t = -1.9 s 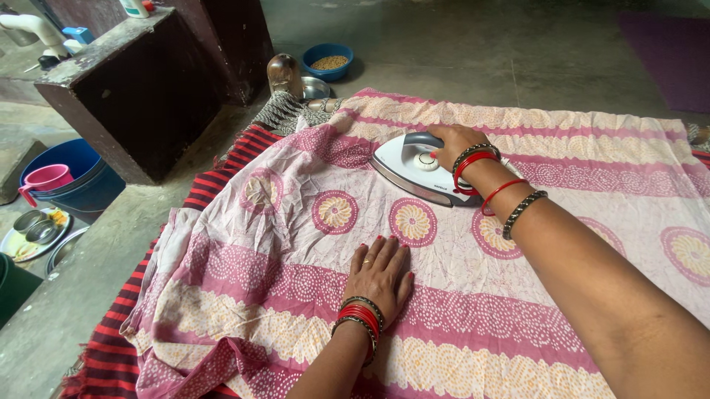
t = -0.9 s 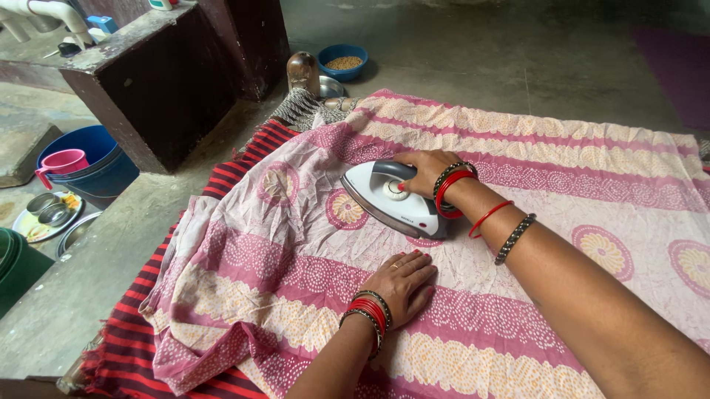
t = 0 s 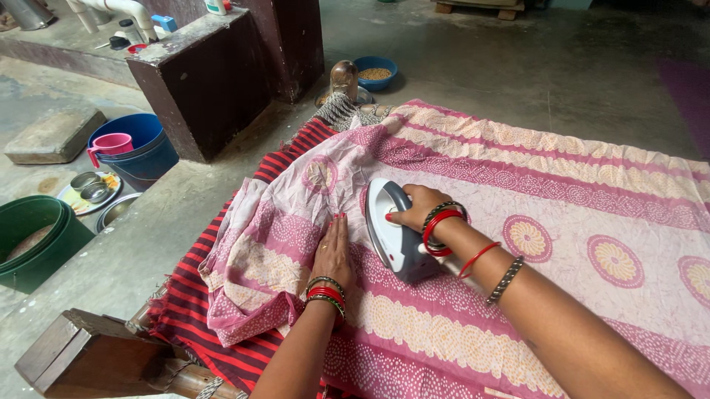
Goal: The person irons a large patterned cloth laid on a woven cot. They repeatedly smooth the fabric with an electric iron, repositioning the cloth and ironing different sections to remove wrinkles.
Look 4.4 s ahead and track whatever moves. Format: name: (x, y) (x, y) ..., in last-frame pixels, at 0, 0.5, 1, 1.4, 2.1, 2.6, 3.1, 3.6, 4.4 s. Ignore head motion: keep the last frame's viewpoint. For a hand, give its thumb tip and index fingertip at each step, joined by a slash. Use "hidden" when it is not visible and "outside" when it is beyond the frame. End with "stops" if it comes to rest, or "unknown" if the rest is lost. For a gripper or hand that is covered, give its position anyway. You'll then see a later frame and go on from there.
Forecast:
white electric iron with grey handle: (395, 229) (387, 252) (472, 205) (453, 250) (495, 260) (563, 216) (512, 305) (547, 269) outside
left hand: (338, 256)/(340, 215) (333, 253)/(323, 210) (344, 254)/(337, 214) (343, 249)/(334, 214) (409, 238)/(405, 214) (447, 256)/(440, 230) (435, 262)/(433, 234) stops
right hand: (389, 221)/(401, 197) (392, 248)/(388, 217) (487, 197)/(482, 164) (470, 249)/(455, 217) (514, 257)/(504, 226) (578, 206)/(582, 180) (529, 314)/(510, 271) (564, 267)/(561, 234) outside

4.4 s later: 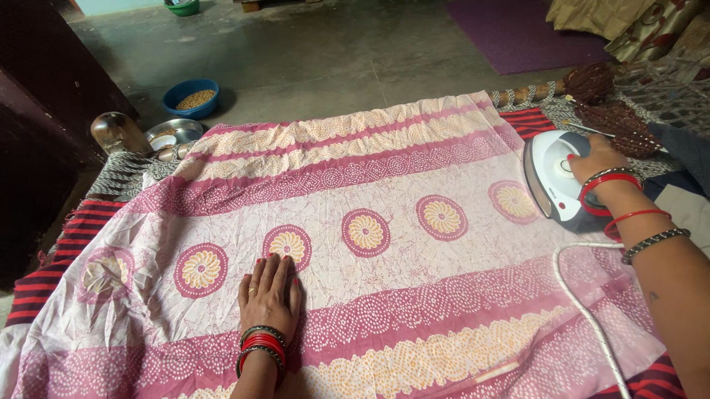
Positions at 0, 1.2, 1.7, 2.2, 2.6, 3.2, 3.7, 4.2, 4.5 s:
white electric iron with grey handle: (561, 177) (368, 283) (443, 187) (509, 181) (451, 220) (362, 338) (382, 251) (486, 181) (479, 188)
right hand: (570, 158)/(590, 138) (373, 272)/(370, 253) (446, 169)/(455, 156) (515, 168)/(531, 143) (454, 208)/(461, 185) (378, 337)/(366, 308) (393, 239)/(392, 220) (491, 165)/(506, 144) (484, 173)/(498, 155)

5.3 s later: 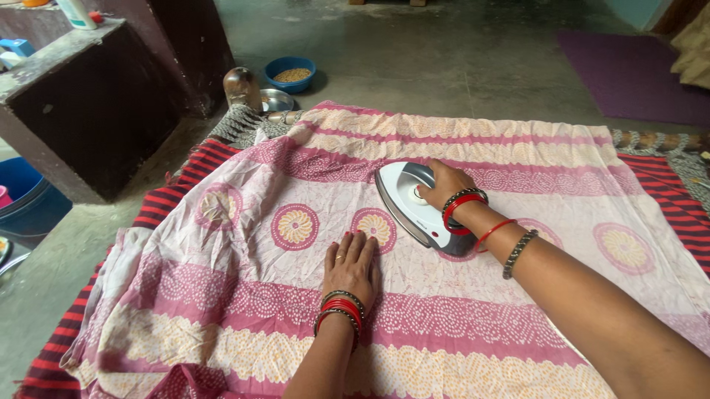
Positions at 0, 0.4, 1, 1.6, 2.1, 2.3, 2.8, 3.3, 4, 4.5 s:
white electric iron with grey handle: (417, 204) (379, 204) (402, 253) (429, 320) (534, 227) (605, 232) (618, 249) (493, 304) (501, 263) (654, 246)
left hand: (374, 262)/(370, 236) (371, 264)/(361, 236) (352, 258)/(337, 236) (357, 259)/(343, 236) stops
right hand: (420, 190)/(431, 165) (381, 191)/(385, 167) (412, 240)/(409, 222) (450, 316)/(448, 291) (549, 216)/(556, 194) (623, 220)/(641, 198) (633, 239)/(651, 220) (502, 299)/(509, 282) (507, 248)/(517, 235) (671, 220)/(707, 208)

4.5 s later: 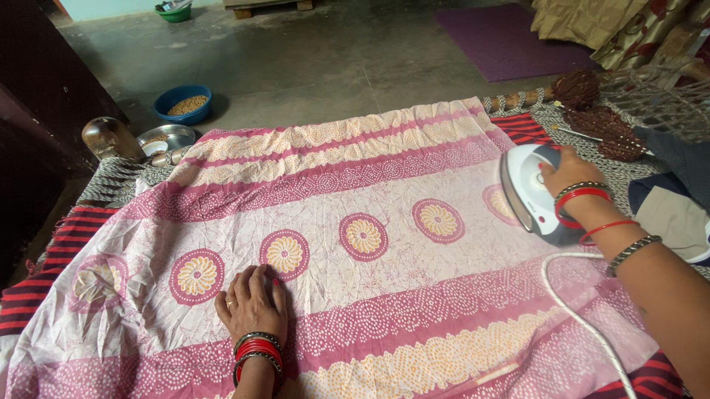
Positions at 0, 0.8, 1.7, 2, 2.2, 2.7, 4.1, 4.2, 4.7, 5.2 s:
white electric iron with grey handle: (537, 192) (489, 206) (355, 304) (383, 235) (430, 205) (515, 198) (330, 241) (328, 221) (292, 227) (254, 329)
left hand: (277, 286)/(260, 267) (275, 285)/(258, 266) (273, 285)/(256, 268) (275, 286)/(257, 268) (274, 287)/(257, 268) (275, 286)/(258, 268) (220, 280)/(202, 262) (204, 274)/(185, 258) (166, 270)/(158, 257) (129, 285)/(150, 263)
right hand: (543, 167)/(566, 149) (491, 183)/(506, 180) (355, 293)/(364, 270) (384, 216)/(393, 203) (427, 183)/(440, 172) (518, 175)/(541, 160) (325, 226)/(334, 206) (321, 203)/(329, 180) (281, 211)/(288, 187) (252, 322)/(258, 297)

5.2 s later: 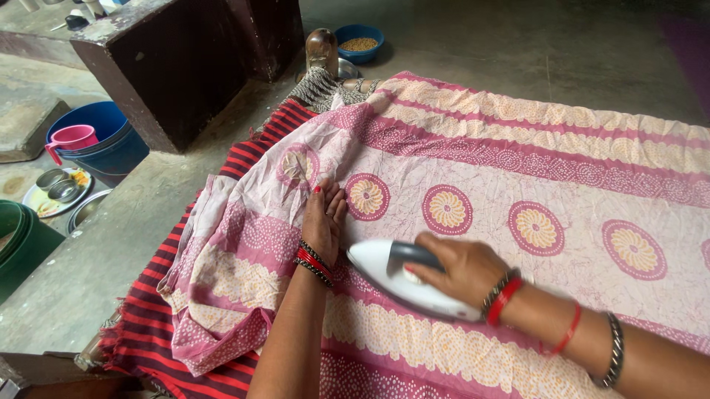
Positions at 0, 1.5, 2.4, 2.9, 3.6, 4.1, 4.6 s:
white electric iron with grey handle: (407, 277) (578, 217) outside (605, 296) (553, 300) outside outside
left hand: (315, 189)/(328, 179) (352, 202)/(353, 190) (374, 227)/(372, 208) (374, 229)/(373, 210) stops
right hand: (411, 271)/(419, 252) (592, 194)/(615, 190) outside (612, 278)/(630, 269) (563, 288)/(575, 277) outside outside

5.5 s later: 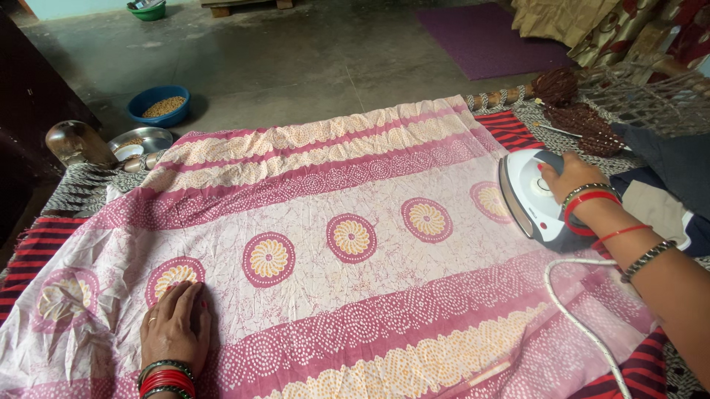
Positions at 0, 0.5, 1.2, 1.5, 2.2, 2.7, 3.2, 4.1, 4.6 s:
white electric iron with grey handle: (536, 196) (537, 193) (425, 245) (384, 279) (470, 185) (394, 226) (309, 225) (270, 381) (346, 243)
left hand: (204, 309)/(196, 282) (204, 304)/(196, 282) (336, 282)/(315, 249) (314, 275)/(298, 245) (308, 274)/(295, 246) (272, 272)/(258, 247) (218, 277)/(197, 257) (182, 282)/(179, 266) (192, 281)/(186, 266)
right hand: (542, 167)/(566, 160) (541, 165)/(566, 161) (423, 221)/(438, 216) (384, 266)/(398, 248) (469, 157)/(491, 151) (388, 204)/(404, 198) (298, 205)/(312, 188) (276, 387)/(286, 352) (341, 224)/(355, 211)

